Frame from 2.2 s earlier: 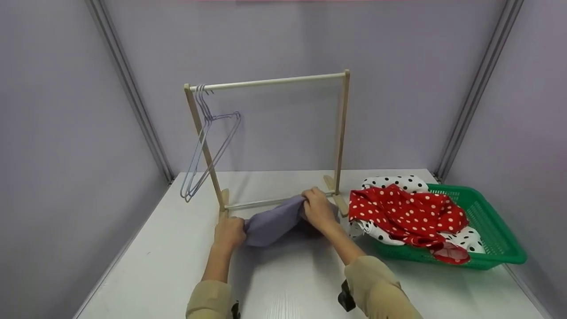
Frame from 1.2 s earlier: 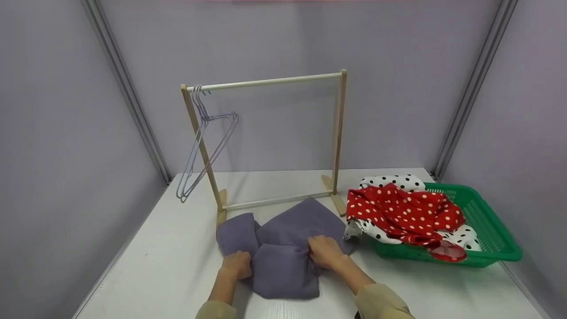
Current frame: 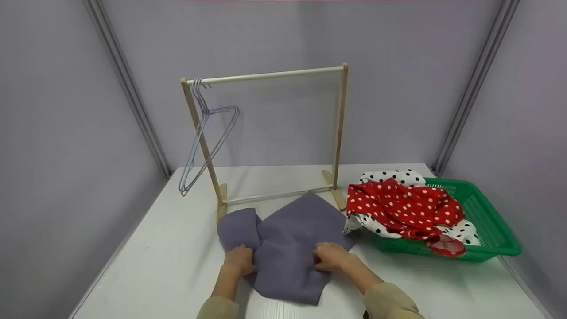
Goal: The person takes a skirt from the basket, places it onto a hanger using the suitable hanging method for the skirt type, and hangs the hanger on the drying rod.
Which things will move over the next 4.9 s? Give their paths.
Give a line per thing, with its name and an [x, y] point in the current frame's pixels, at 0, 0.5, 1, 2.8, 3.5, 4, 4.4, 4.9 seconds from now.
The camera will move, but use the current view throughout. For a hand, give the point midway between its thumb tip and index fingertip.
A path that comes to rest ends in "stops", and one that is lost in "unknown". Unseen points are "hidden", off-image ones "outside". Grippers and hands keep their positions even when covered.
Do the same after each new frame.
purple skirt: [285, 246] [285, 244] [287, 241] [286, 224] [290, 226] [294, 211] [295, 220] hidden
right hand: [316, 267] [317, 268] [324, 254] [318, 205] [336, 205] [339, 181] [339, 201] unknown

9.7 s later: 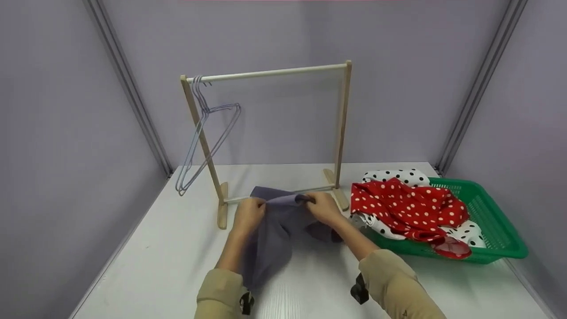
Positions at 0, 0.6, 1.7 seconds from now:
purple skirt: [281, 226] [283, 224] [281, 204]
left hand: [265, 205] [281, 187] [224, 169]
right hand: [304, 203] [299, 207] [336, 161]

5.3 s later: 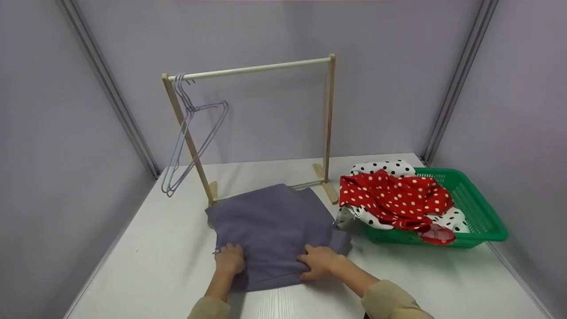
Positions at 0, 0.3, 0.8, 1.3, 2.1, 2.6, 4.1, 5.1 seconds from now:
light blue hanger: [190, 139] [190, 139] [190, 139] [190, 139] [190, 139] [190, 139] [200, 135] [233, 160]
left hand: [237, 256] [230, 255] [227, 253] [225, 256] [202, 233] [163, 178] [199, 171] [217, 202]
right hand: [298, 269] [308, 271] [305, 282] [294, 278] [289, 262] stops

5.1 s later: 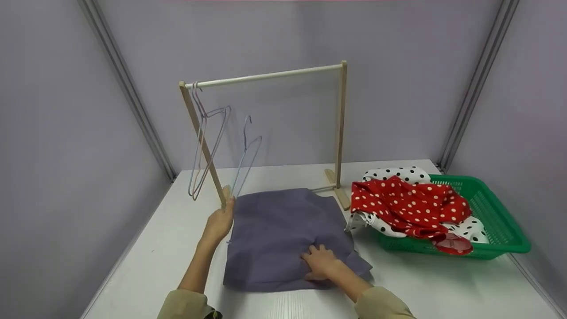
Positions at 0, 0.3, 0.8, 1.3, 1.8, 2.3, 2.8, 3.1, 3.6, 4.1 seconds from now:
purple skirt: [287, 239] [287, 239] [289, 240] [290, 240] [296, 229] [297, 223] [302, 216] [301, 219] [309, 230] [312, 231]
light blue hanger: [245, 165] [237, 187] [230, 206] [227, 209] [223, 212] [231, 212] [239, 211] [253, 211] [266, 209] [258, 216]
left hand: [229, 206] [225, 231] [222, 249] [220, 250] [219, 253] [228, 255] [237, 255] [253, 254] [265, 249] [257, 259]
right hand: [303, 268] [302, 269] [279, 273] [268, 276] [284, 226] [310, 204] [320, 194] [310, 200] [275, 238] [280, 246]

